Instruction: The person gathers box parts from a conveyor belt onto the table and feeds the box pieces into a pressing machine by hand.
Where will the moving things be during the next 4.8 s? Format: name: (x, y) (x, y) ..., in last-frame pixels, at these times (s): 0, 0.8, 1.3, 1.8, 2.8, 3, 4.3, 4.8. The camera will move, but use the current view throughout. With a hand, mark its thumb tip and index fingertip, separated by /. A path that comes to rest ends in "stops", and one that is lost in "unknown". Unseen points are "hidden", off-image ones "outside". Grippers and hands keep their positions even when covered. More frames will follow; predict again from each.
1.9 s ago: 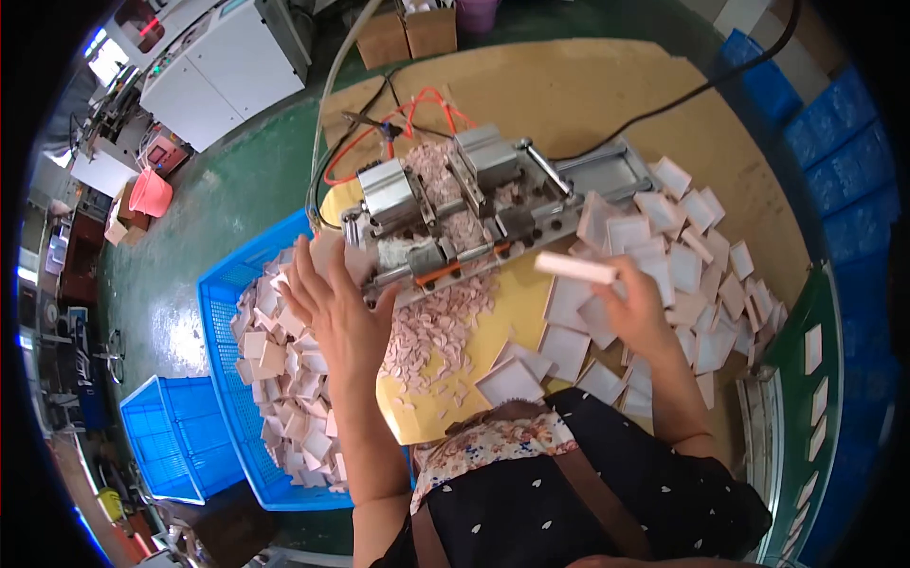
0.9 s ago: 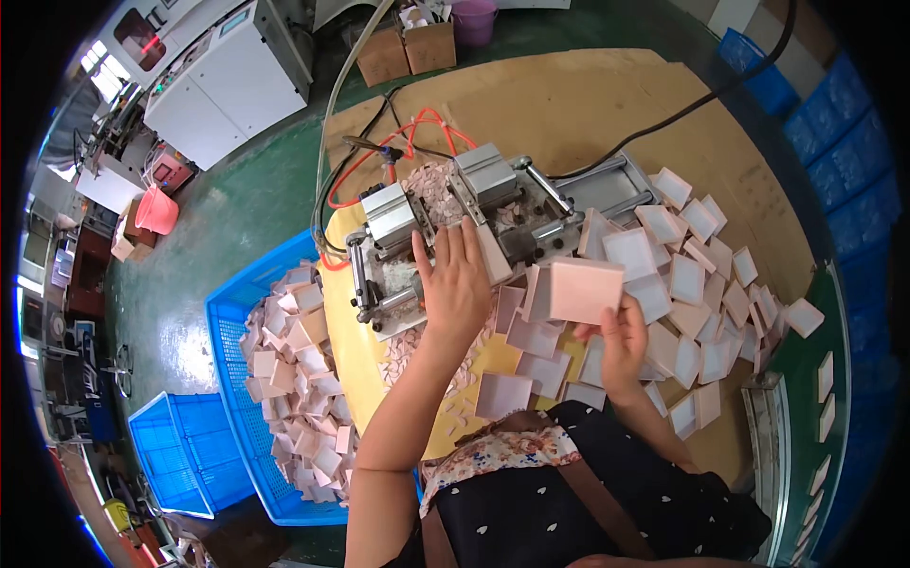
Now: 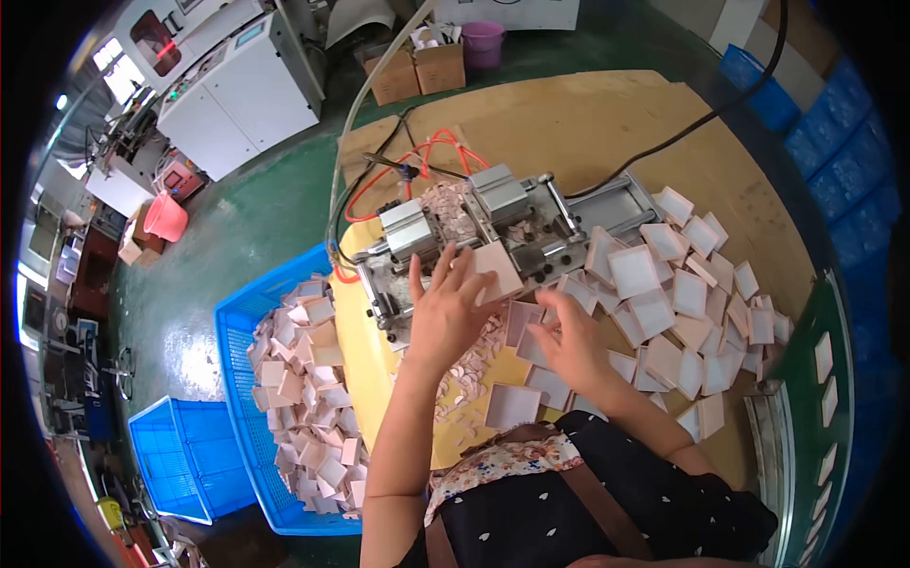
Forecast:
pink box tray: (537, 345) (492, 272) hidden hidden hidden hidden hidden hidden
pink box tray: (523, 322) (527, 330) (490, 276) (495, 271) hidden hidden hidden hidden
pink box tray: (549, 386) (549, 386) (549, 386) (549, 386) (492, 305) (499, 270) hidden hidden
pink box tray: hidden hidden hidden (568, 302) (553, 314) (564, 311) (497, 280) (496, 268)
left hand: (491, 308)/(487, 277) (490, 304)/(486, 274) (471, 315)/(437, 265) (499, 300)/(491, 270) (475, 329)/(477, 291) (481, 274)/(473, 237) (429, 305)/(370, 257) (500, 304)/(490, 258)
right hand: (531, 325)/(537, 300) (515, 326)/(522, 317) (520, 292)/(513, 295) (546, 335)/(552, 325) (572, 335)/(575, 328) (580, 334)/(586, 326) (524, 298)/(516, 298) (511, 352)/(517, 342)

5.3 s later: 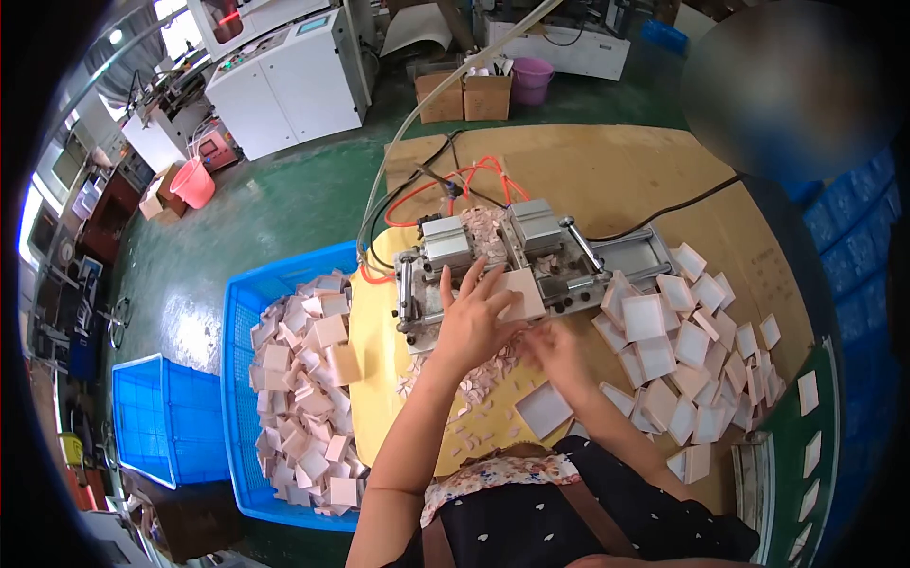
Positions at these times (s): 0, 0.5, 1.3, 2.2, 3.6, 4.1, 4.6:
pink box tray: (519, 294) (362, 320) hidden hidden hidden hidden hidden
pink box tray: (543, 409) (516, 306) (472, 289) hidden hidden hidden hidden
pink box tray: hidden hidden (595, 441) (544, 400) hidden (484, 440) (480, 431)
pink box tray: hidden hidden hidden hidden (557, 375) (563, 338) (510, 296)
left hand: (517, 327)/(515, 299) (466, 324)/(420, 264) (474, 320)/(471, 259) (533, 409)/(534, 392) (521, 422)/(528, 366) (482, 403)/(479, 365) (482, 448)/(480, 411)
right hand: (523, 343)/(527, 342) (532, 328)/(524, 320) (668, 426)/(692, 409) (655, 423)/(664, 417) (571, 400)/(578, 393) (577, 365)/(571, 364) (531, 304)/(522, 294)

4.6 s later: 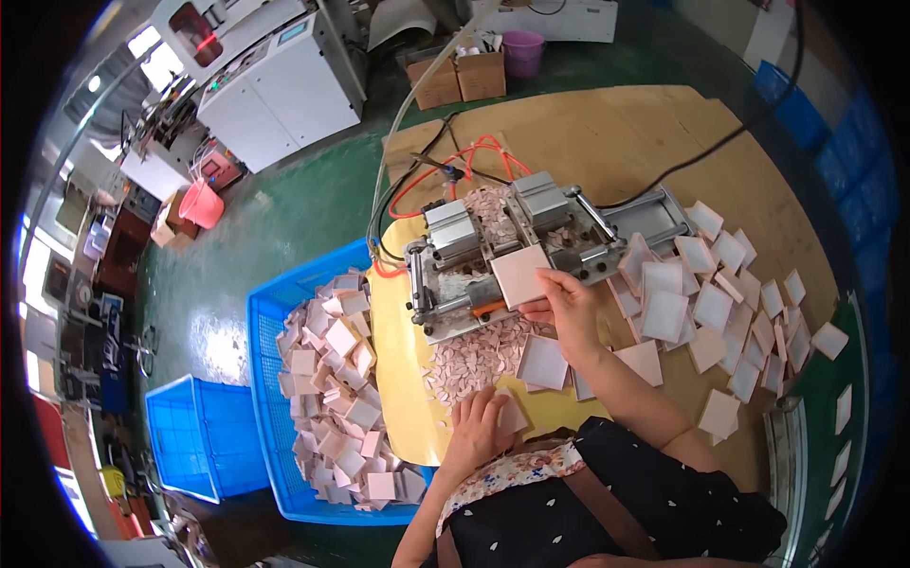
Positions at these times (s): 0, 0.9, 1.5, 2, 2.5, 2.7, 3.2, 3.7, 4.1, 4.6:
pink box tray: (506, 416) (463, 366) (534, 273) hidden hidden hidden hidden hidden hidden hidden
pink box tray: (542, 362) (545, 362) (628, 287) (528, 273) (480, 266) (347, 320) hidden hidden hidden hidden
pink box tray: hidden hidden (542, 368) (542, 368) (519, 359) (515, 281) (534, 276) hidden hidden hidden
pink box tray: hidden hidden (590, 376) (590, 376) (590, 376) (590, 376) (586, 380) (526, 277) (541, 272) (383, 316)
left hand: (510, 432)/(504, 395) (484, 393)/(458, 357) (537, 305)/(532, 268) (522, 311)/(510, 274) (484, 305)/(465, 262) (464, 315)/(421, 270) (529, 301)/(530, 270) (523, 316)/(513, 271) (538, 301)/(535, 271) (551, 353)/(534, 301)
right hand: (544, 282)/(534, 272) (555, 393)/(556, 378) (641, 314)/(646, 290) (546, 288)/(538, 273) (532, 385)/(527, 343) (532, 314)/(521, 278) (577, 407)/(582, 395) (547, 293)/(538, 287) (615, 326)/(621, 319) (665, 351)/(667, 307)

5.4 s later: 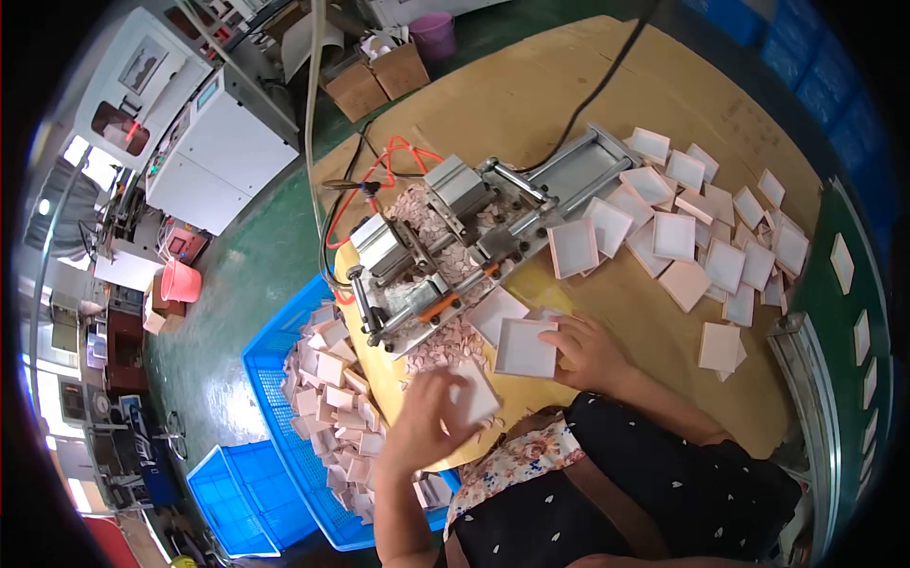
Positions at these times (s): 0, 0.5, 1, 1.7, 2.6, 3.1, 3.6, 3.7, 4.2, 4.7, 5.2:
pink box tray: (469, 393) (463, 263) (379, 296) hidden hidden hidden hidden hidden hidden hidden hidden
pink box tray: (526, 348) (593, 299) (484, 261) (459, 266) hidden hidden hidden hidden hidden hidden hidden
pink box tray: hidden (579, 341) (522, 333) (544, 253) (458, 265) hidden hidden hidden hidden hidden hidden
pink box tray: (498, 315) (498, 315) (498, 315) (498, 315) (497, 318) (465, 267) (461, 261) (410, 279) hidden hidden hidden
pink box tray: hidden (541, 338) (541, 338) (541, 338) (541, 338) (541, 338) (514, 331) (490, 307) (466, 262) (354, 337) hidden
pink box tray: (573, 248) (573, 248) (573, 248) (573, 248) (573, 248) (573, 248) (573, 248) (573, 248) (573, 248) (552, 338) (460, 285)
pink box tray: hidden hidden hidden hidden hidden hidden hidden (604, 227) (604, 227) (578, 297) (547, 292)
left hand: (477, 421)/(464, 381) (477, 293)/(452, 265) (409, 312)/(362, 278) (476, 293)/(453, 265) (472, 294)/(456, 263) (424, 315)/(360, 276) (471, 290)/(439, 240) (429, 298)/(372, 263) (475, 294)/(463, 269) (382, 337)/(339, 323) (435, 363)/(401, 332)
right hand: (549, 367)/(543, 338) (597, 319)/(590, 308) (503, 276)/(502, 298) (564, 260)/(542, 241) (509, 320)/(507, 303) (493, 282)/(485, 284) (526, 363)/(524, 351) (510, 334)/(507, 326) (544, 290)/(543, 276) (578, 340)/(579, 333) (493, 307)/(509, 310)

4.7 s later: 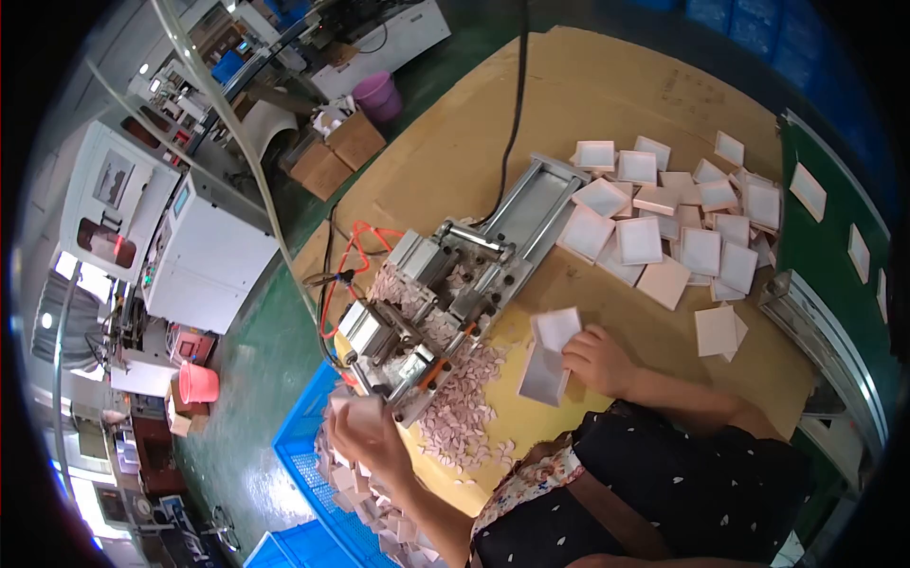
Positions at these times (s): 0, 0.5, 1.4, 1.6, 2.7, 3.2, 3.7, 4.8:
pink box tray: (545, 373) (441, 352) (363, 388) hidden hidden hidden hidden hidden
pink box tray: (557, 331) (525, 336) (460, 344) (442, 331) hidden hidden hidden hidden
pink box tray: hidden (526, 385) (526, 385) (526, 385) (444, 332) hidden hidden hidden
pink box tray: hidden hidden hidden hidden hidden hidden (565, 389) (460, 411)
pink box tray: hidden hidden hidden hidden (606, 198) (603, 203) (569, 347) (474, 367)
left hand: (387, 411)/(345, 407) (438, 425)/(399, 405) (409, 385)/(343, 369) (458, 360)/(437, 339) (461, 357)/(437, 338) (434, 393)/(377, 384) (560, 409)/(559, 379) (483, 422)/(448, 410)
right hand: (569, 369)/(568, 363) (473, 366)/(488, 365) (477, 360)/(469, 355) (461, 347)/(455, 346) (530, 319)/(532, 300) (601, 213)/(601, 187) (577, 350)/(561, 318) (528, 368)/(525, 356)

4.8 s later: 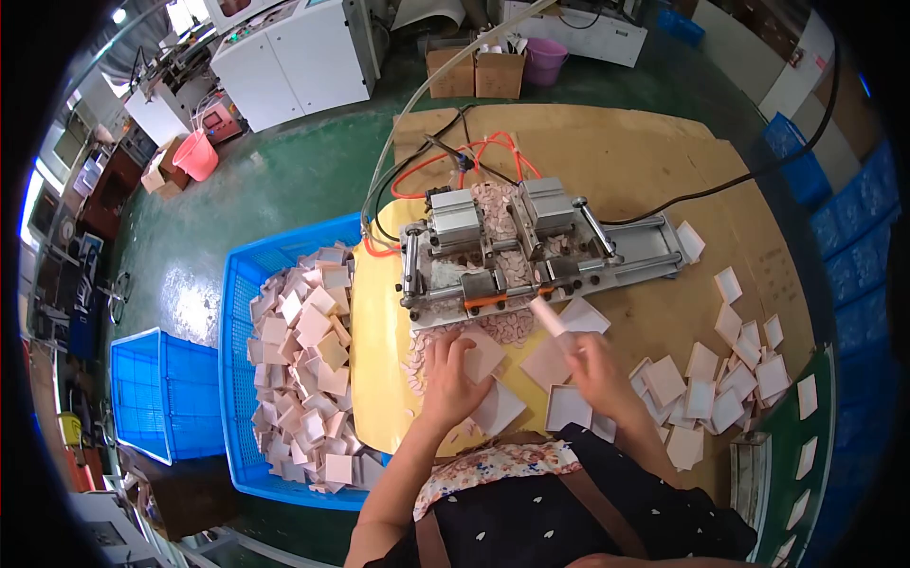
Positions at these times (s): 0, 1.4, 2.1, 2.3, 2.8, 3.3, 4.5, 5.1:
pink box tray: (552, 324) (529, 273) (527, 277) (532, 273) hidden hidden hidden hidden
pink box tray: hidden hidden (573, 298) (576, 266) (531, 267) (505, 265) hidden hidden
pink box tray: (496, 409) (496, 409) (496, 409) (496, 409) (496, 409) (496, 409) (534, 275) (355, 287)
pink box tray: (688, 241) (688, 241) (688, 241) (688, 241) (688, 241) (684, 241) (624, 289) (513, 275)
left hand: (488, 376)/(472, 344) (521, 305)/(525, 271) (525, 311)/(512, 256) (526, 303)/(516, 259) (518, 311)/(523, 277) (503, 301)/(496, 247) (519, 272)/(517, 236) (477, 312)/(429, 242)
right hand: (570, 358)/(575, 347) (544, 296)/(544, 272) (602, 288)/(605, 285) (593, 284)/(602, 280) (533, 307)/(544, 282) (689, 259)/(691, 229) (630, 324)/(648, 267) (547, 302)/(528, 248)

